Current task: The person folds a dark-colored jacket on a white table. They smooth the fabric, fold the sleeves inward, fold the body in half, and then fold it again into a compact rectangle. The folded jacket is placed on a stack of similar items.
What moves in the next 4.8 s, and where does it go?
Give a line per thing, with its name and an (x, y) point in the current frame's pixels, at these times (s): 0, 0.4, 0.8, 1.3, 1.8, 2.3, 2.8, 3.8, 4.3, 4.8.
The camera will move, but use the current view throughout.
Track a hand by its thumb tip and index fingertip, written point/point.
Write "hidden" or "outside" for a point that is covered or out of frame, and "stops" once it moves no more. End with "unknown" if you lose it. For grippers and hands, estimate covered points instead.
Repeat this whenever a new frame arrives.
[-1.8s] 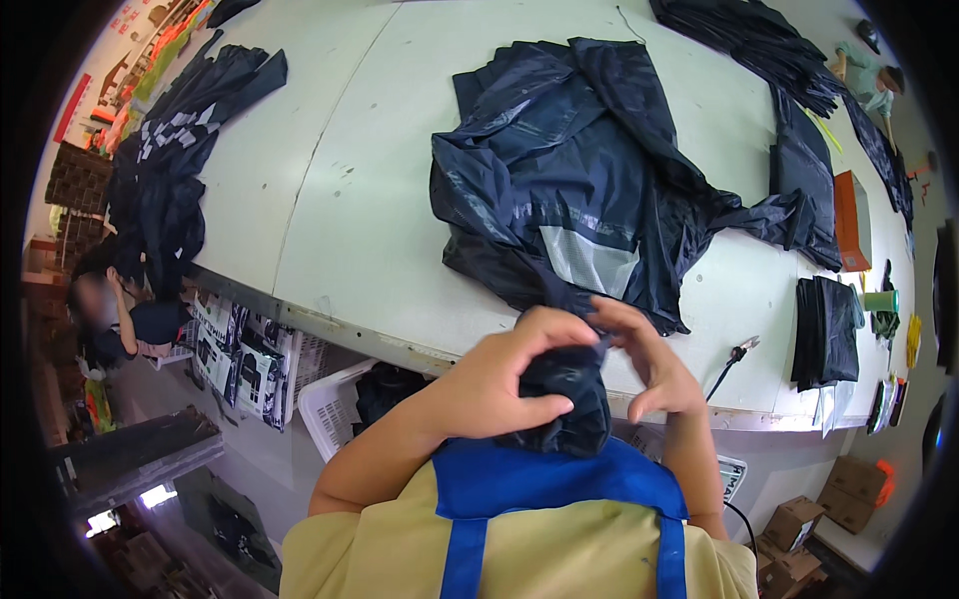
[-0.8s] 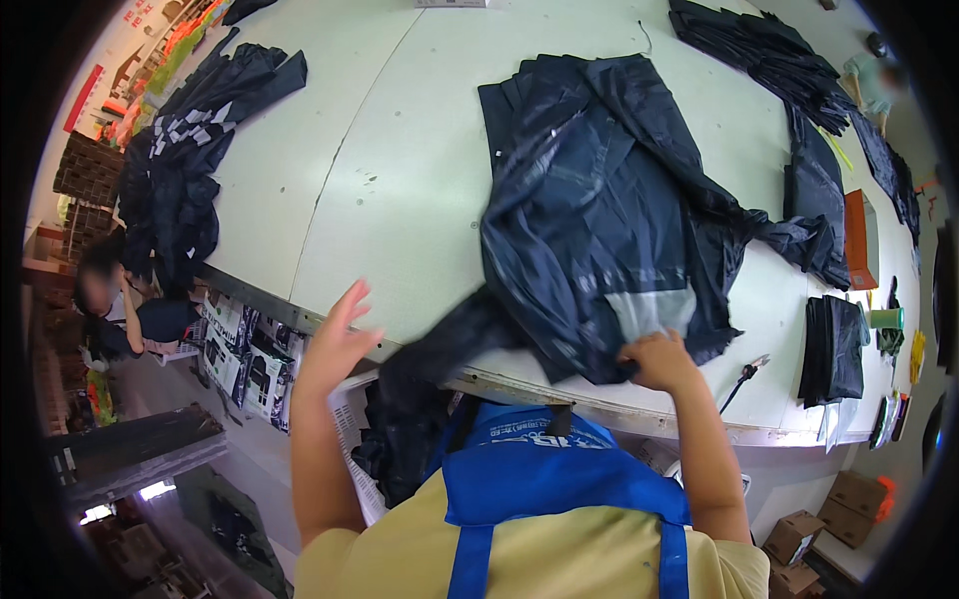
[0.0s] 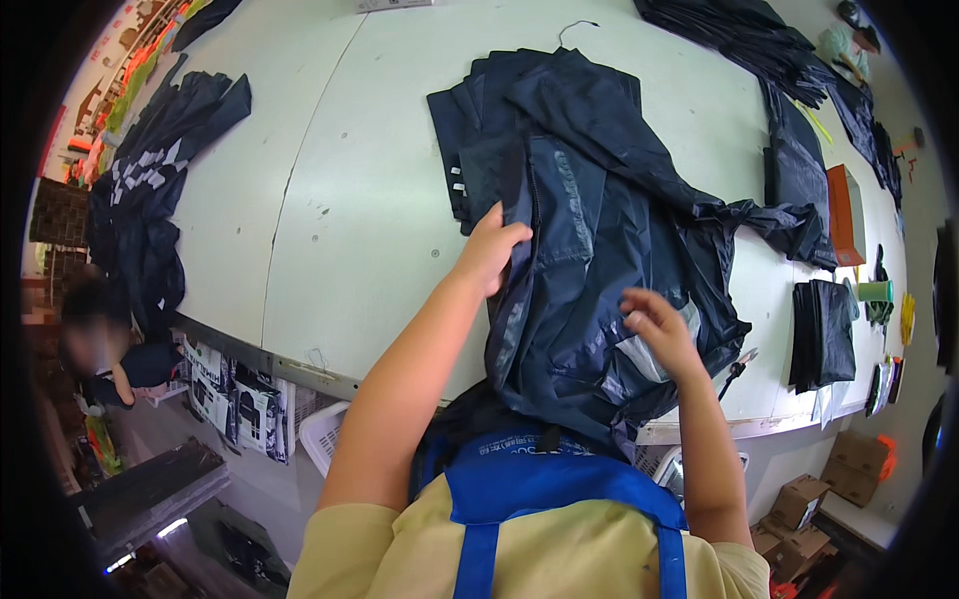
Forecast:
dark navy jacket: (607, 262) (586, 248) (580, 269) (530, 256) (524, 250) (516, 250) (488, 301) (532, 298) (546, 309) (508, 287)
left hand: (525, 237)/(523, 211) (494, 371)/(504, 298) (426, 326)/(416, 283) (230, 292)/(194, 277) (499, 293)/(488, 262) (400, 201)/(403, 162) (461, 345)/(469, 258) (531, 441)/(538, 456) (531, 445)/(529, 452) (391, 268)/(404, 254)
right hand: (625, 323)/(619, 297) (513, 325)/(513, 256) (532, 370)/(525, 314) (670, 224)/(694, 182) (695, 145)/(687, 145) (617, 342)/(621, 352) (534, 336)/(536, 283) (713, 213)/(708, 181) (742, 204)/(721, 168) (691, 289)/(709, 261)

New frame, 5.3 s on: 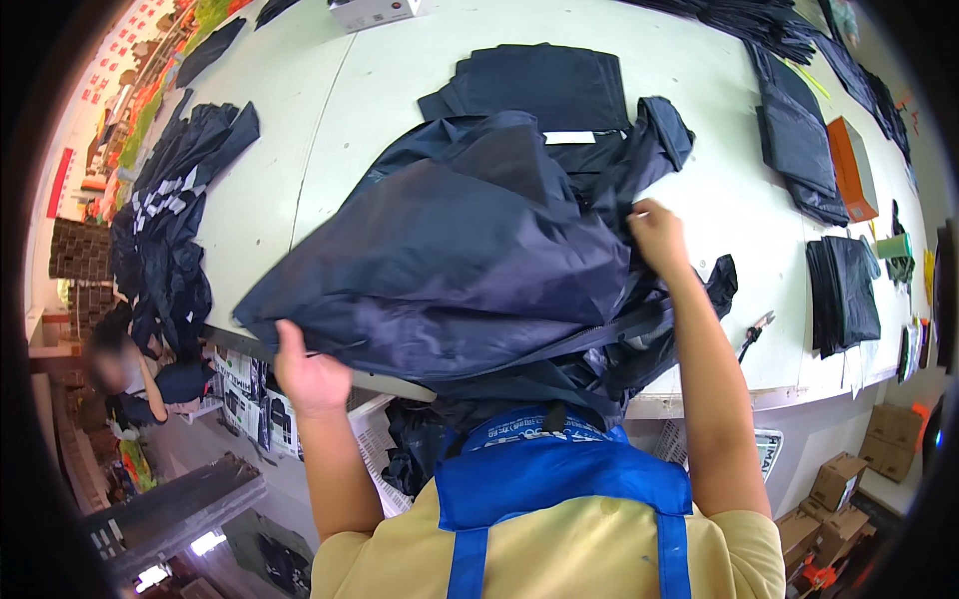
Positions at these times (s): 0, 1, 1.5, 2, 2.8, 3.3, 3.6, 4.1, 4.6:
dark navy jacket: (487, 270) (496, 263) (475, 271) (489, 299) (539, 285) (509, 299) (506, 291) (490, 301) (494, 298)
thread snips on a black cord: (760, 323) (760, 323) (760, 323) (760, 323) (757, 327) (764, 290) (605, 355) (630, 371) (656, 388)
left hand: (277, 322)/(303, 283) (497, 229)/(471, 192) (545, 300)/(555, 256) (573, 360)/(565, 305) (562, 359)/(581, 343) (582, 361)/(606, 347) (586, 353)/(603, 333) (577, 357)/(581, 344) (586, 388)/(590, 356)
right hand: (636, 215)/(643, 206) (610, 215)/(598, 202) (618, 279)/(574, 287) (599, 328)/(604, 284) (763, 310)/(776, 308) (772, 272)/(763, 261) (604, 384)/(600, 359) (609, 407)/(613, 389) (648, 382)/(643, 351)

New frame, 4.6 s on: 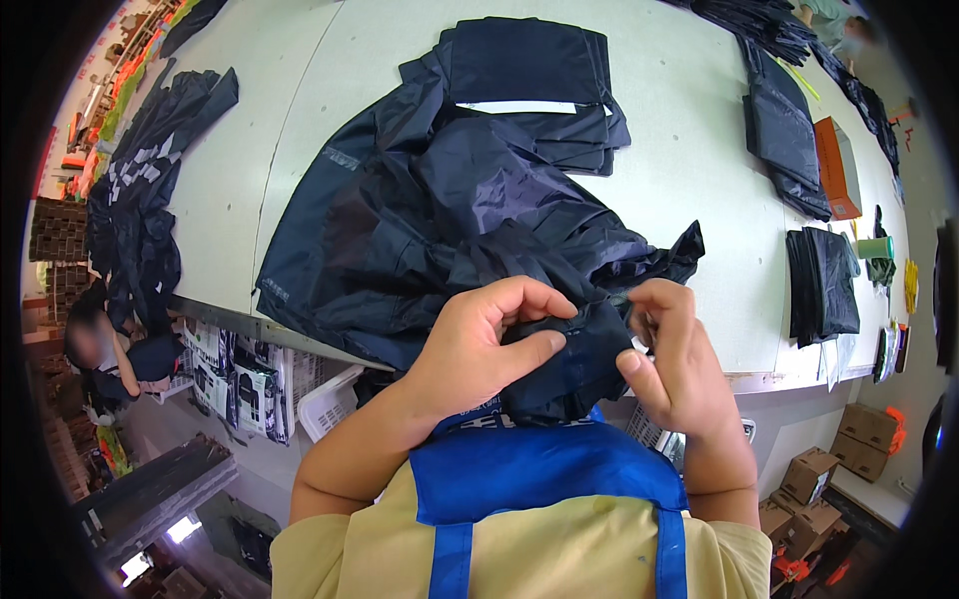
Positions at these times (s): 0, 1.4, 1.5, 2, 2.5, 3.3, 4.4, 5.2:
dark navy jacket: (465, 247) (463, 251) (462, 252) (465, 249) (468, 251) (466, 236) (440, 244) (485, 236)
thread snips on a black cord: (640, 343) (591, 338) (588, 340) (587, 341) (744, 237) (747, 282) stops
left hand: (561, 347)/(566, 313) (553, 345)/(568, 324) (551, 347)/(568, 323) (555, 351)/(570, 327) (558, 346)/(563, 309) (577, 397)/(591, 374) unknown
right hand: (628, 344)/(623, 308) (616, 359)/(617, 319) (614, 360)/(613, 321) (616, 359)/(613, 329) (737, 245)/(742, 231) (590, 237)/(600, 222) (637, 251)/(639, 221) (710, 296)/(732, 262)

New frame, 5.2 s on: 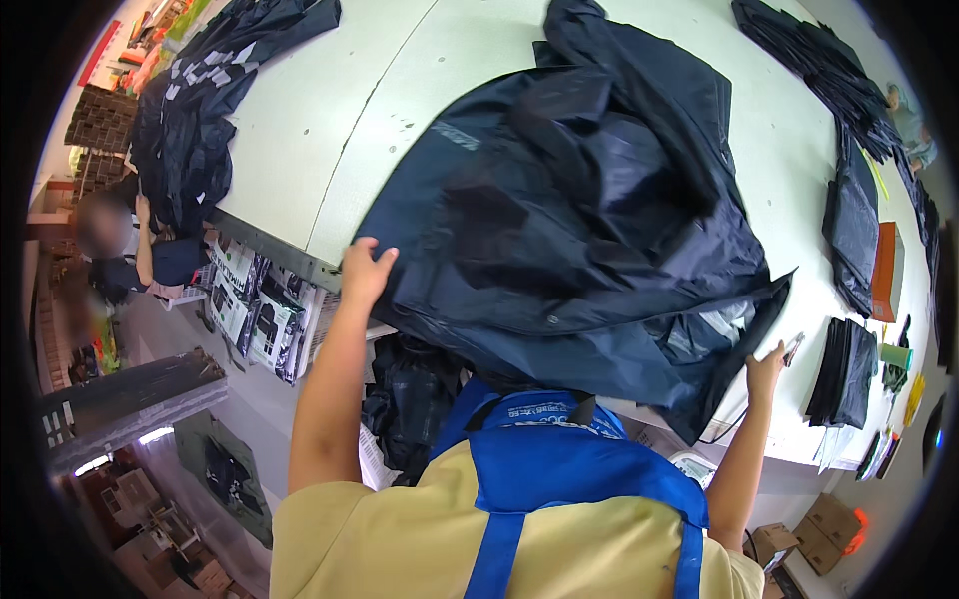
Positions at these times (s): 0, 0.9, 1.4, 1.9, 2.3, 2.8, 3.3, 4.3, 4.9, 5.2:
dark navy jacket: (577, 240) (532, 244) (516, 250) (524, 243) (534, 216) (528, 218) (564, 236) (607, 245) (655, 266) (604, 238)
left hand: (391, 258)/(369, 247) (500, 240)/(454, 205) (490, 298)/(471, 269) (417, 314)/(411, 310) (415, 307)/(418, 303) (396, 248)/(387, 240) (489, 282)/(483, 271) (524, 289)/(520, 274) (500, 203)/(487, 187) (294, 71)/(273, 51)
right hand: (754, 349)/(780, 323) (534, 172)/(515, 168) (525, 225)/(514, 208) (481, 269)/(476, 252) (455, 331)/(459, 317) (484, 335)/(481, 314) (536, 250)/(536, 245) (553, 269)/(564, 246) (638, 300)/(689, 254) (727, 333)/(769, 330)

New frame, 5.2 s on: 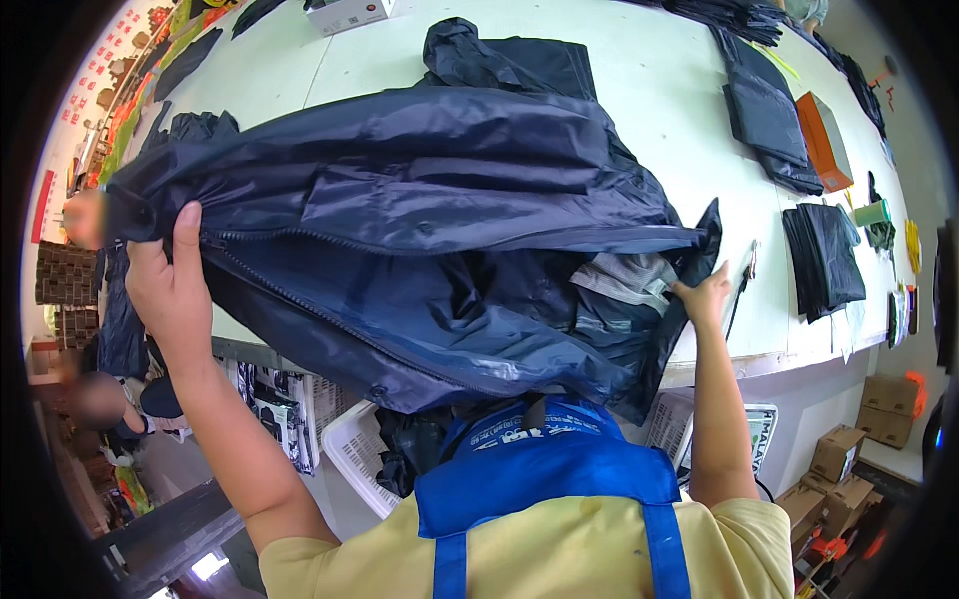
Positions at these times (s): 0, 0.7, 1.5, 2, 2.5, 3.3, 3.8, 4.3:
dark navy jacket: (472, 240) (476, 260) (479, 266) (459, 265) (495, 283) (511, 271) (511, 267) (506, 286)
left hand: (185, 209)/(172, 197) (348, 279)/(330, 305) (336, 266)/(326, 267) (230, 270)/(229, 252) (252, 285)/(250, 297) (533, 296)/(531, 289) (532, 300)/(521, 294) (373, 363)/(368, 357)
right hand: (677, 280)/(721, 259) (381, 315)/(389, 299) (433, 292)/(456, 302) (479, 291)/(490, 293) (689, 303)/(701, 311) (634, 287)/(635, 279) (632, 295)/(638, 289) (548, 324)/(548, 307)

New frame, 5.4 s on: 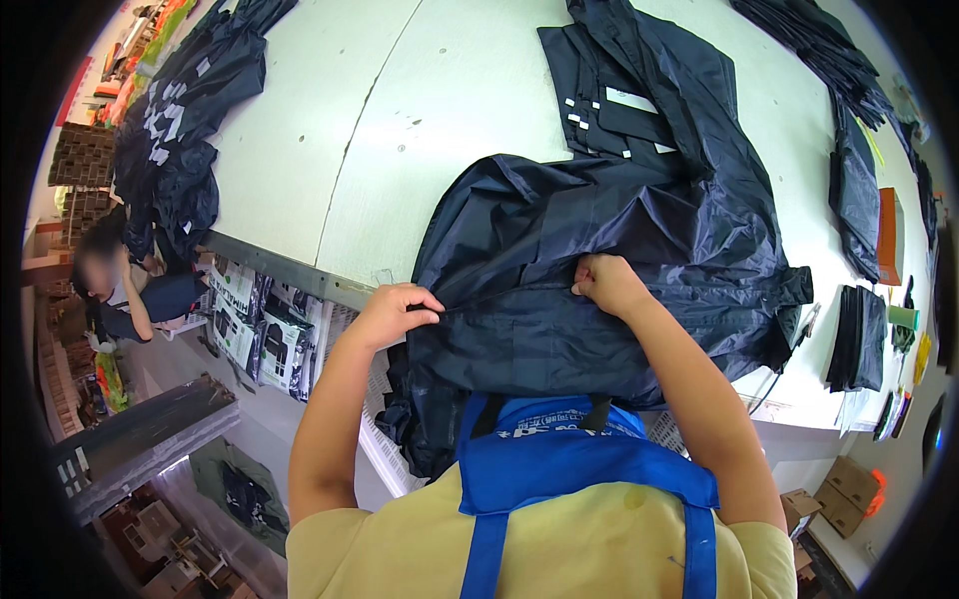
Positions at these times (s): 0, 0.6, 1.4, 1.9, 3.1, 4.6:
dark navy jacket: (607, 270) (610, 262) (621, 255) (635, 255) (580, 277) (721, 268)
left hand: (434, 320)/(439, 309) (432, 319)/(434, 284) (493, 304)/(496, 292) (614, 350)/(600, 296) (425, 297)/(421, 293) (630, 315)/(644, 272)
right hand: (578, 292)/(583, 283) (585, 300)/(585, 279) (759, 157)/(751, 166) (594, 298)/(601, 277) (758, 249)/(736, 236) (784, 312)/(777, 302)

